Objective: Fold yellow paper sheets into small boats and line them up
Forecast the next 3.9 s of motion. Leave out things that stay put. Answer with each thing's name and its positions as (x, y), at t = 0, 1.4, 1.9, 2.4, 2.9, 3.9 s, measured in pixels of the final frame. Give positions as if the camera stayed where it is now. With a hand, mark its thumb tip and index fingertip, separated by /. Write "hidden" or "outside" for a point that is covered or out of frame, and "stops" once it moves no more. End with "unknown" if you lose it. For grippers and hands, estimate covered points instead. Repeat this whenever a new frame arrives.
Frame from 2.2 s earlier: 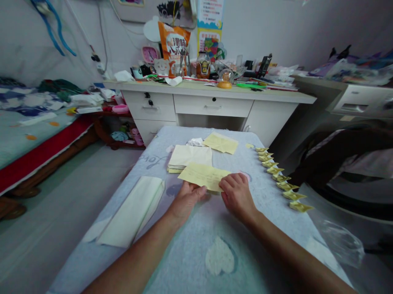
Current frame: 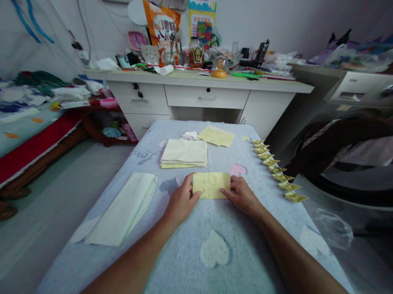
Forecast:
left hand: (200, 193)/(199, 177) (199, 191)/(203, 183) (199, 193)/(202, 185) (197, 193)/(200, 184) stops

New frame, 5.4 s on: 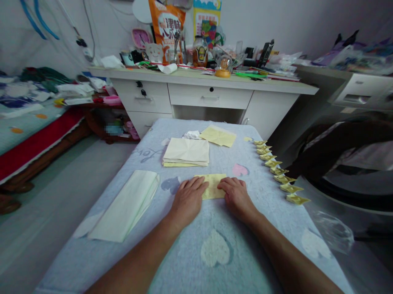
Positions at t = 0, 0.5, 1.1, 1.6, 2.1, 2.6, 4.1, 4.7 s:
left hand: (200, 193)/(209, 184) (198, 195)/(207, 184) (194, 198)/(204, 184) (191, 197)/(204, 184) (193, 196)/(204, 183) (201, 189)/(198, 195) (207, 189)/(207, 177) (198, 203)/(206, 199)
right hand: (227, 191)/(216, 190) (214, 196)/(217, 189) (201, 196)/(212, 180) (230, 193)/(231, 173) (227, 199)/(222, 186) (226, 193)/(223, 194) (218, 210)/(214, 206) (220, 214)/(218, 212)

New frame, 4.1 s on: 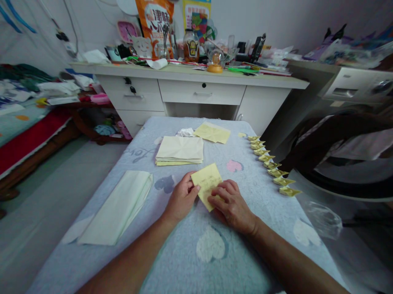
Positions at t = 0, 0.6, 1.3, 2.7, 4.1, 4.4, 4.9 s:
left hand: (202, 186)/(201, 174) (193, 201)/(201, 195) (199, 195)/(200, 197) (196, 194)/(199, 194) (201, 192)/(200, 194) (200, 193)/(199, 194) (195, 189)/(200, 192)
right hand: (212, 206)/(209, 203) (215, 210)/(213, 208) (213, 197)/(215, 199) stops

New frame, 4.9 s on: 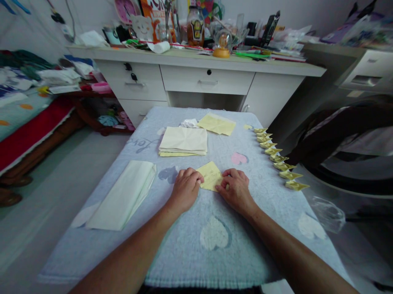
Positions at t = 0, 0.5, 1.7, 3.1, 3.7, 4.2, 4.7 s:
yellow paper sheet: (210, 176) (210, 175) (212, 174) (210, 177) (213, 171) (211, 188) (215, 203)
left hand: (199, 180)/(203, 183) (205, 186)/(203, 183) (205, 186)/(216, 183) (196, 183)/(196, 157) (204, 171)/(204, 175) (209, 182)/(204, 180) (214, 191)/(211, 186)
right hand: (218, 186)/(221, 190) (218, 186)/(222, 190) (211, 185)/(221, 175) (218, 184)/(218, 177) (213, 182)/(210, 172) (222, 177)/(223, 173) (212, 180)/(215, 184)

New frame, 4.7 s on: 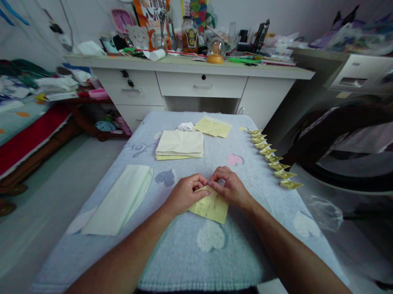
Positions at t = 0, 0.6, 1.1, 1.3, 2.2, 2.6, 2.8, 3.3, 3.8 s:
yellow paper sheet: (211, 204) (202, 191) (205, 179) (206, 179) (205, 177) stops
left hand: (210, 193)/(207, 188) (198, 175)/(189, 158) (206, 200)/(211, 181) (202, 195)/(209, 184) (204, 192)/(204, 196) (203, 188)/(201, 193) (202, 186)/(199, 191) (201, 184)/(196, 190) (200, 184)/(196, 189)
right hand: (207, 182)/(211, 186) (214, 181)/(217, 181) (215, 178)/(213, 179) (216, 177)/(215, 177) (220, 190)/(213, 187) (216, 189)/(214, 192) (214, 188)/(214, 190) (213, 185)/(208, 185) (212, 185)/(206, 184)

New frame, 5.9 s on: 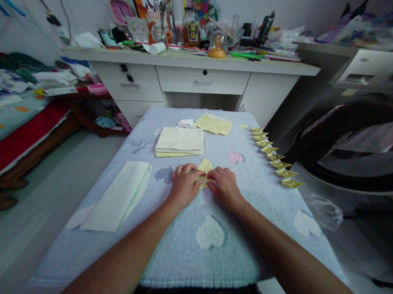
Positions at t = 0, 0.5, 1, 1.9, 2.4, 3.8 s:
left hand: (200, 180)/(205, 174) (205, 184)/(205, 175) (201, 188)/(203, 173) (196, 188)/(196, 167) (189, 189)/(195, 169) (201, 183)/(195, 156)

